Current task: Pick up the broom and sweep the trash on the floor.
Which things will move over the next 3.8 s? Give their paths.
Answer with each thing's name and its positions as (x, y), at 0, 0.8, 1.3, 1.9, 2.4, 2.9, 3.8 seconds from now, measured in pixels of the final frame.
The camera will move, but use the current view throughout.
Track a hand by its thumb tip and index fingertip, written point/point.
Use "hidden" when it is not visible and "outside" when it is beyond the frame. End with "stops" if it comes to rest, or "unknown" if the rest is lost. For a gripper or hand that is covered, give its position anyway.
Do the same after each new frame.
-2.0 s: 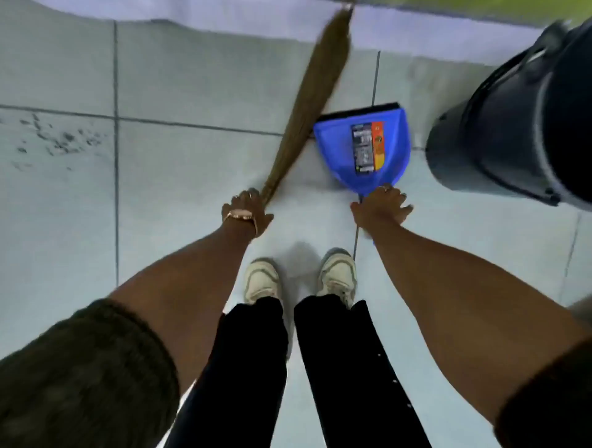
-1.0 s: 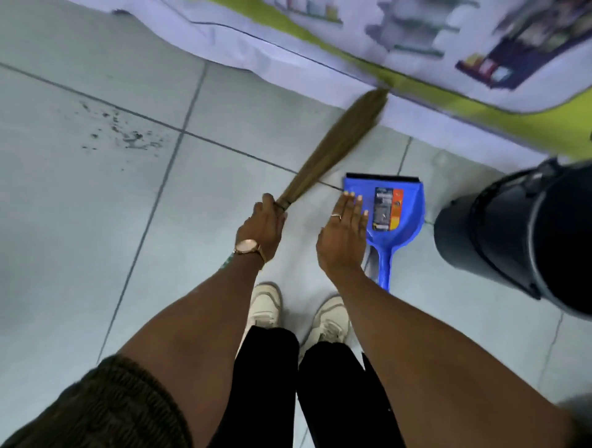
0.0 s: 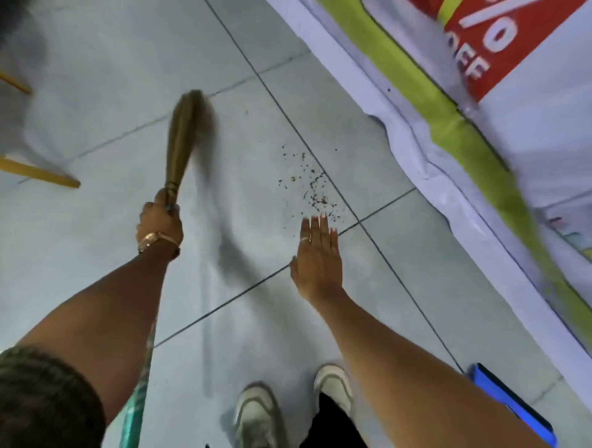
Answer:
grass broom with green striped handle: (172, 188) (261, 229) (269, 189) (358, 176) (358, 167) (378, 198) (422, 160)
brown trash crumbs: (314, 192) (319, 201) (325, 213) stops
left hand: (172, 206)/(161, 189) (252, 248)/(252, 229) (264, 219)/(257, 196) (353, 249)/(336, 246) (318, 248)/(321, 249) (318, 226)/(314, 226) (427, 234)/(425, 241)
right hand: (295, 252)/(309, 213) (293, 247)/(308, 222) (245, 283)/(281, 259) (356, 255)/(370, 253) (373, 237)/(382, 237) (395, 279)/(403, 259) (401, 321)/(411, 291)

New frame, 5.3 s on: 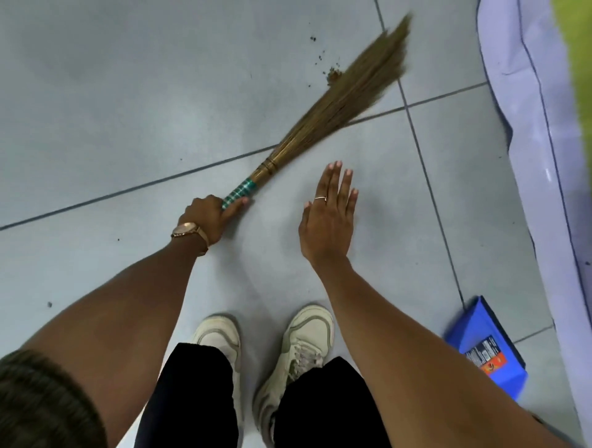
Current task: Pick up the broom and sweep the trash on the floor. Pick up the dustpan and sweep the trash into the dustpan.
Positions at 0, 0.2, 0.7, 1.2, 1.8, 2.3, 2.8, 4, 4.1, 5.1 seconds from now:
grass broom with green striped handle: (272, 164) (255, 141) (212, 92) (266, 132) outside (298, 94) (109, 171) (492, 179) (503, 219) (507, 272)
brown trash crumbs: (333, 76) (317, 52) (338, 18) (331, 57) (342, 73) stops
left hand: (245, 200)/(222, 221) (230, 178)/(204, 207) (195, 177)/(179, 151) (248, 185)/(234, 170) (274, 57)/outside (238, 143)/(261, 95) (47, 293)/(48, 208) (433, 258)/(386, 236) (442, 279)/(403, 262) (456, 314)/(424, 295)
right hand: (314, 201)/(336, 167) (305, 186)/(331, 148) (314, 200)/(354, 159) (343, 229)/(367, 194) (334, 200)/(373, 166) (369, 210)/(422, 153) (374, 265)/(449, 200) (466, 392)/(502, 372) (465, 415)/(499, 402) (476, 413)/(483, 420)

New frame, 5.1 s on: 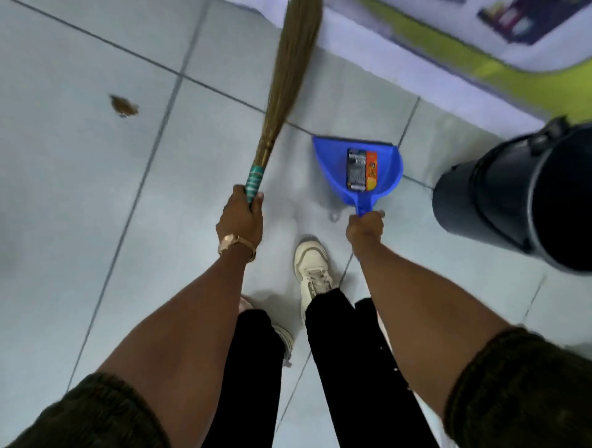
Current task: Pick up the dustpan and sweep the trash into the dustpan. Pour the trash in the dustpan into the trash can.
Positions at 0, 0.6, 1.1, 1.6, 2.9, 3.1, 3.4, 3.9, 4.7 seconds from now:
grass broom with green striped handle: (266, 144) outside (52, 176) (53, 186) (147, 216) (179, 240) (135, 234) (174, 263) outside
blue plastic dustpan: (360, 172) (184, 146) (193, 148) (193, 149) (227, 166) (232, 164) (230, 158) (246, 164) (335, 144)
brown trash crumbs: (123, 106) (123, 106) (123, 106) (121, 110) (222, 152) (223, 151) (225, 149) (246, 140) (317, 107)
left hand: (260, 192)/(247, 196) outside (58, 216)/(43, 196) (42, 228)/(35, 203) (157, 256)/(140, 234) (185, 284)/(169, 258) (153, 287)/(127, 261) (176, 315)/(155, 282) outside
right hand: (355, 217)/(370, 215) (211, 173)/(226, 156) (225, 170)/(230, 161) (223, 175)/(232, 165) (263, 194)/(267, 180) (266, 188)/(269, 174) (265, 194)/(270, 179) (276, 206)/(281, 190) (380, 320)/(409, 280)

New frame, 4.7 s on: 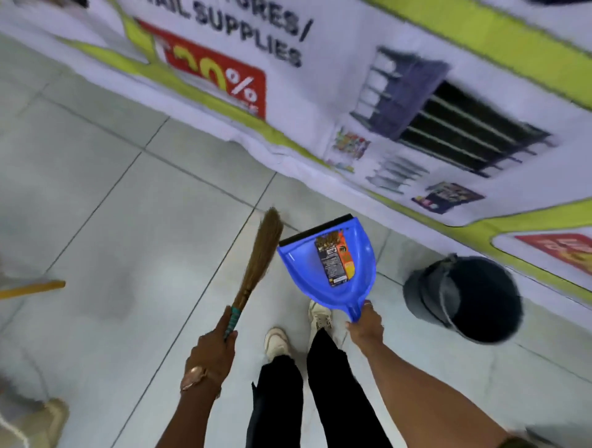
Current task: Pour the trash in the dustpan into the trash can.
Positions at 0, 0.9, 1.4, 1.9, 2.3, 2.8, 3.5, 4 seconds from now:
grass broom with green striped handle: (244, 292) (456, 309) (450, 304) (453, 293) (431, 276) (350, 264) (329, 260) (321, 260)
blue plastic dustpan: (333, 264) (513, 337) (516, 324) (514, 313) (489, 311) (427, 281) (374, 290) (376, 283)
brown trash crumbs: (327, 243) (509, 314) hidden hidden hidden hidden hidden hidden
left hand: (235, 331)/(226, 303) (453, 327)/(444, 292) (454, 318)/(437, 302) (456, 303)/(439, 287) (425, 287)/(416, 278) (339, 285)/(328, 286) (312, 271)/(305, 264) (300, 273)/(300, 263)
right hand: (346, 325)/(357, 313) (510, 392)/(522, 388) (528, 363)/(515, 366) (523, 359)/(509, 357) (492, 353)/(487, 353) (430, 338)/(432, 326) (380, 324)/(389, 318) (374, 319)/(385, 312)

